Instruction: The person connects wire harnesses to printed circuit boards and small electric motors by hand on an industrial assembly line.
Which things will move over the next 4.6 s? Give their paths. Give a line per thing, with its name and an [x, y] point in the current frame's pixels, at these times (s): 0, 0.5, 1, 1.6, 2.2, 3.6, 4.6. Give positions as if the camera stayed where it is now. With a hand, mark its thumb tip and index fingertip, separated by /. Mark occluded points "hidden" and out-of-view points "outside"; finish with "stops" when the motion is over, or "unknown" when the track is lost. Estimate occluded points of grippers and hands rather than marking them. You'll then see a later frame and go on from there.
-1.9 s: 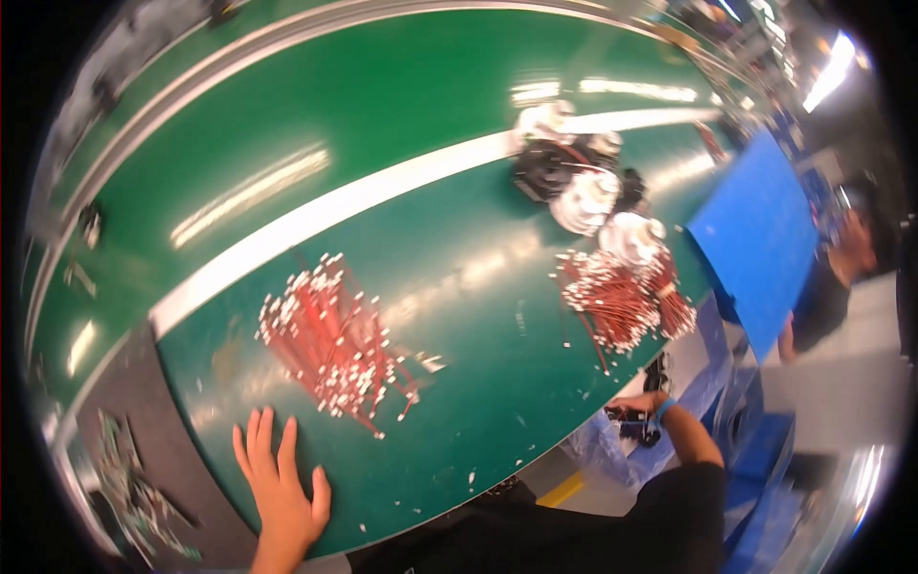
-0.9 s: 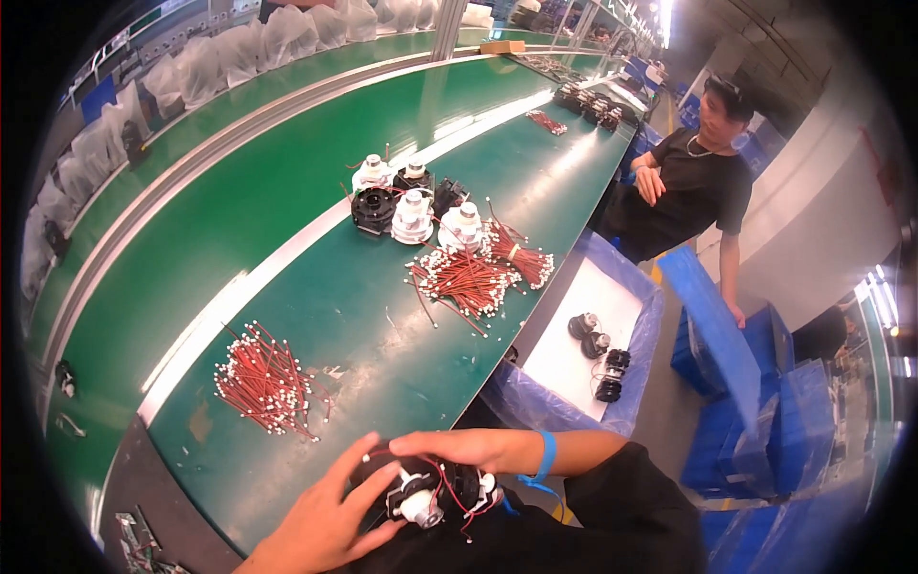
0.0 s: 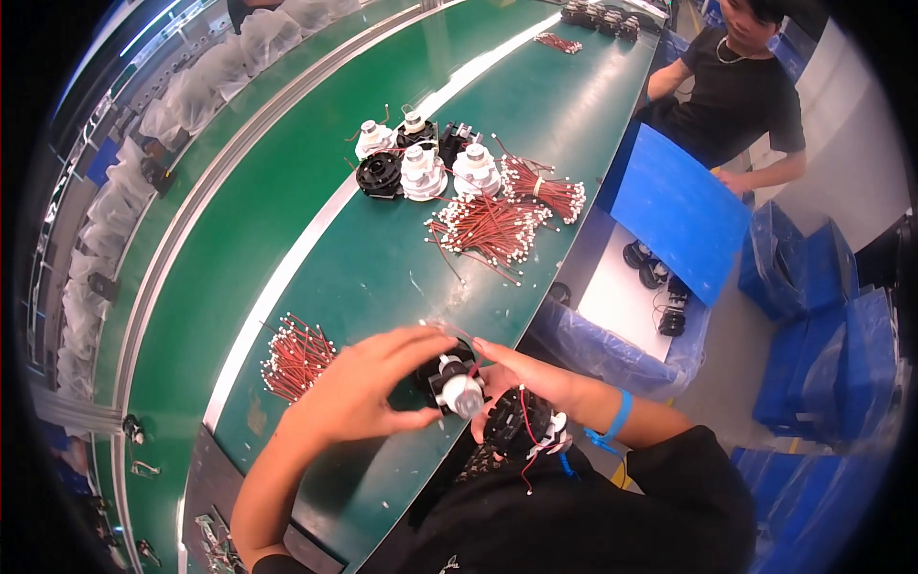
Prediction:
black motor assembly with white top: [450, 382] [323, 259] [325, 251] stops
black motor assembly with white top: [525, 422] [504, 407] [477, 448] [358, 270] [385, 267] stops
black motor assembly with white top: hidden hidden hidden hidden hidden [601, 298] [628, 312]
black motor assembly with white top: [637, 254] [637, 254] [637, 254] [637, 254] [637, 254] [609, 270] [629, 261]
left hand: [430, 414]/[450, 342] [337, 273]/[306, 251] [460, 450]/[495, 421] [378, 280]/[359, 249] [373, 314]/[337, 246] [306, 473]/[255, 430] [320, 508]/[284, 475]
right hand: [478, 337]/[444, 389] [508, 343]/[479, 355] [445, 360]/[437, 380] [584, 317]/[587, 307] [537, 297]/[547, 286] [604, 271]/[629, 262] [650, 274]/[645, 246]

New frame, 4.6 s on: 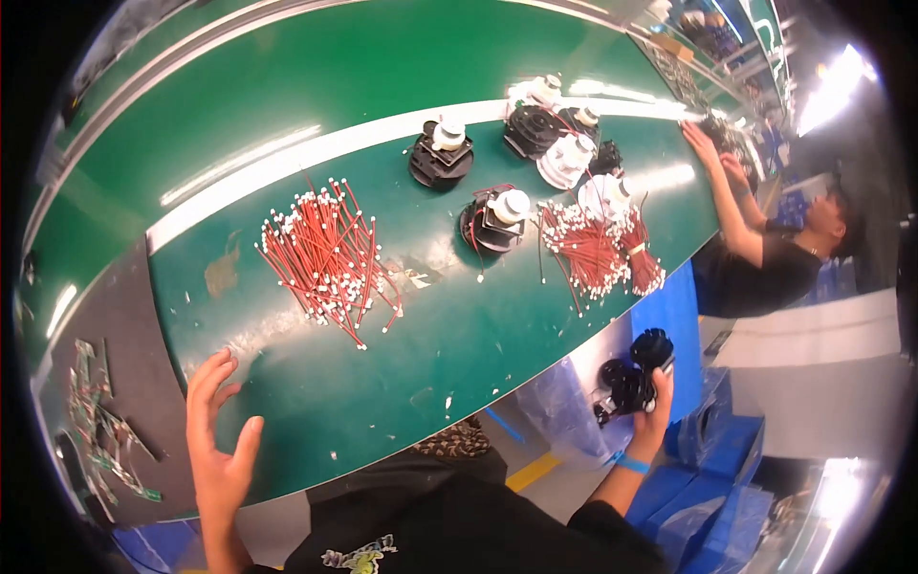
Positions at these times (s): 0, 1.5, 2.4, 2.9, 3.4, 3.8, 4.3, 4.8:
black motor assembly with white top: [622, 387] [447, 266] stops
black motor assembly with white top: [651, 352] [509, 309] [362, 396] [362, 396] [362, 396] [360, 398] [329, 382] [303, 366]
left hand: [254, 426]/[227, 365] [103, 483]/[107, 494] [125, 436]/[112, 411] [122, 463]/[103, 433] [307, 465]/[267, 390] [357, 430]/[366, 360] [329, 414]/[331, 341] [304, 397]/[296, 309]
right hand: [656, 370]/[660, 346] [526, 322]/[556, 275] [437, 404]/[427, 366] [429, 359]/[415, 351] [337, 271]/[366, 266] [344, 268]/[364, 264] [360, 259]/[372, 259] [335, 231]/[361, 229]

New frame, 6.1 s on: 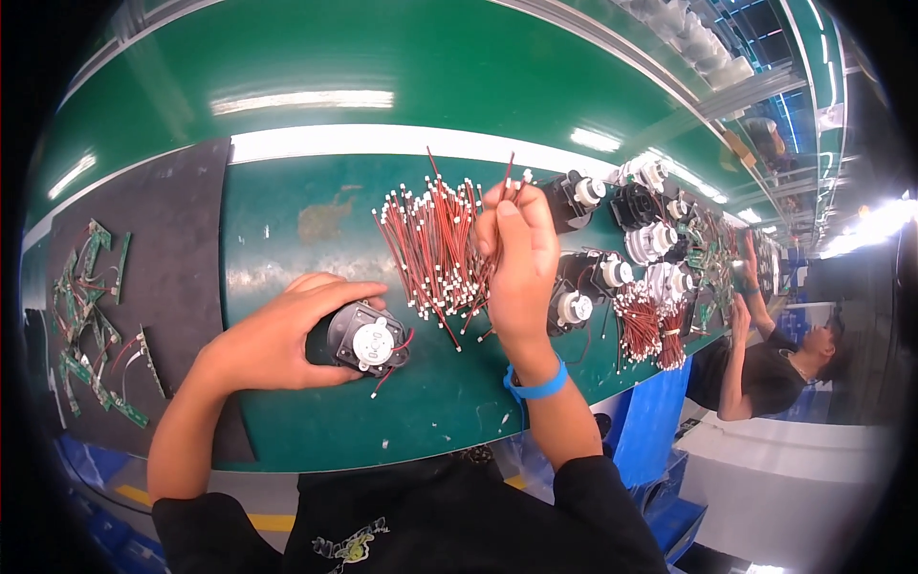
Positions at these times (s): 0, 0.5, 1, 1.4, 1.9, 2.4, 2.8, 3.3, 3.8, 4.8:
black motor assembly with white top: [361, 339] [328, 287] [328, 279] [330, 283] [321, 283] [324, 316] [322, 315] [321, 319] [291, 300] [249, 192]
small bunch of red wires with white connectors: [508, 194] [444, 225] [402, 257] [397, 260] [412, 261] [410, 343] [404, 349] [407, 351] [407, 282] [385, 242]
left hand: [351, 379]/[385, 292] [333, 328]/[339, 226] [334, 324]/[332, 218] [292, 306]/[322, 220] [343, 331]/[322, 225] [327, 355]/[357, 263] [331, 365]/[351, 256] [342, 377]/[347, 247] [307, 352]/[310, 231] [274, 224]/[234, 148]
right hand: [511, 204]/[496, 206] [445, 232]/[414, 222] [411, 255]/[391, 264] [400, 266]/[380, 267] [387, 271]/[385, 262] [379, 317]/[389, 302] [383, 321]/[386, 310] [371, 324]/[376, 310] [377, 295]/[353, 295] [387, 248]/[364, 257]

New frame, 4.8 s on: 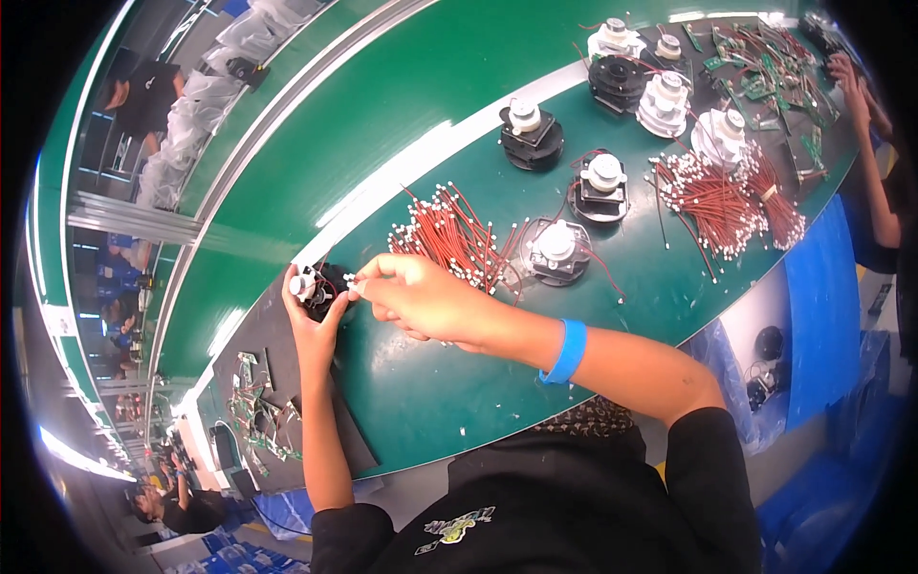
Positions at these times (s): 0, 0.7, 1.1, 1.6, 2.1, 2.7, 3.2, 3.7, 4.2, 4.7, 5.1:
black motor assembly with white top: [555, 250] [558, 250] [436, 285] [370, 346] [390, 366] [382, 369] [384, 369] [382, 374] [382, 355] [357, 277] [358, 274]
small bunch of red wires with white connectors: [361, 283] [330, 385] [337, 449] [392, 305] [408, 316] [408, 318] [406, 316] [396, 325] [387, 294] [378, 220] [339, 439]
left hand: [344, 297]/[296, 267] [569, 305]/[538, 190] [460, 319]/[397, 224] [394, 379]/[350, 294] [413, 398]/[388, 321] [412, 397]/[388, 323] [409, 397]/[386, 323] [412, 399]/[386, 319] [406, 385]/[380, 314] [372, 302]/[307, 267] [478, 252]/[499, 200]
right hand: [357, 288]/[358, 299] [337, 431]/[342, 423] [351, 493]/[354, 485] [390, 326]/[402, 333] [407, 349]/[416, 351] [409, 351]/[420, 352] [407, 347]/[421, 352] [400, 347]/[416, 346] [391, 299]/[405, 311] [377, 224]/[370, 214] [368, 451]/[358, 428]

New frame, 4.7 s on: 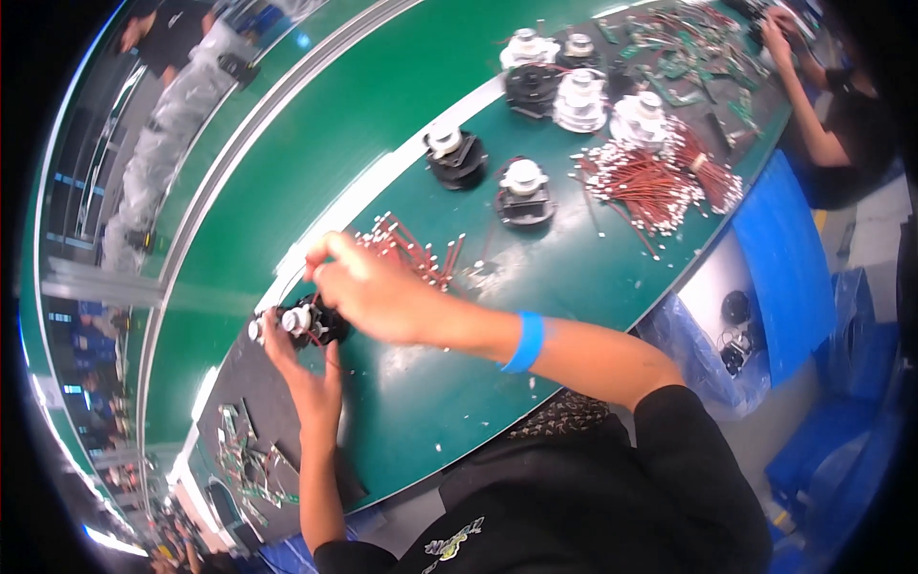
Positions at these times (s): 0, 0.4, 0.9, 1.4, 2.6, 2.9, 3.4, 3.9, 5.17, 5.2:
black motor assembly with white top: [455, 155] [455, 155] [442, 162] [373, 399] [393, 429] [399, 432] [404, 436] [399, 436] stops
small bunch of red wires with white connectors: [316, 264] [308, 466] [538, 319] [483, 377] [460, 393] [460, 390] [434, 388] [430, 397] [446, 358] [452, 351]
left hand: [330, 343]/[263, 318] [411, 278]/[421, 225] [465, 177]/[432, 133] [410, 423]/[339, 354] [449, 441]/[352, 407] [409, 458]/[351, 405] [454, 442]/[358, 409] [449, 445]/[364, 403] [435, 456]/[362, 400] [433, 458]/[361, 400]
right hand: [315, 267]/[309, 259] [336, 474]/[324, 455] [537, 340]/[524, 328] [486, 389]/[480, 376] [433, 418]/[436, 419] [436, 417]/[437, 419] [423, 413]/[425, 416] [430, 426]/[445, 426] [443, 375]/[444, 382] [452, 364]/[450, 375]

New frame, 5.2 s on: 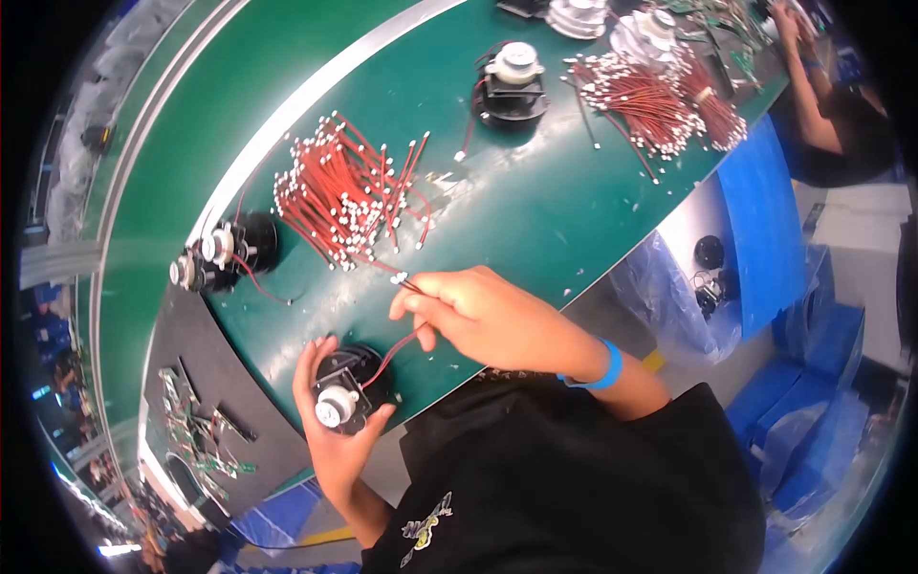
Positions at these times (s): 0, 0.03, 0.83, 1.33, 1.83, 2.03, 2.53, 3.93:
black motor assembly with white top: [349, 389] [348, 390] [261, 320] [334, 294] [348, 296] [347, 304] [323, 313] [322, 291]
small bunch of red wires with white connectors: [410, 286] [417, 277] [384, 241] hidden hidden hidden hidden hidden
pair of green circuit boards joined by wires: [229, 435] [229, 435] [229, 435] [229, 435] [229, 435] [225, 421] [218, 484] [283, 369]
left hand: [399, 408]/[307, 343] [396, 411]/[306, 343] [281, 323]/[226, 314] [355, 340]/[279, 307] [233, 427]/[217, 425] [236, 430]/[209, 415] [228, 492]/[192, 476] [251, 365]/[297, 316]
right hand: [408, 308]/[407, 317] [418, 293]/[415, 307] [390, 259]/[368, 228] [333, 322]/[290, 281] [341, 326]/[301, 320] [339, 337]/[313, 339] [276, 319]/[262, 304] [297, 344]/[265, 322]

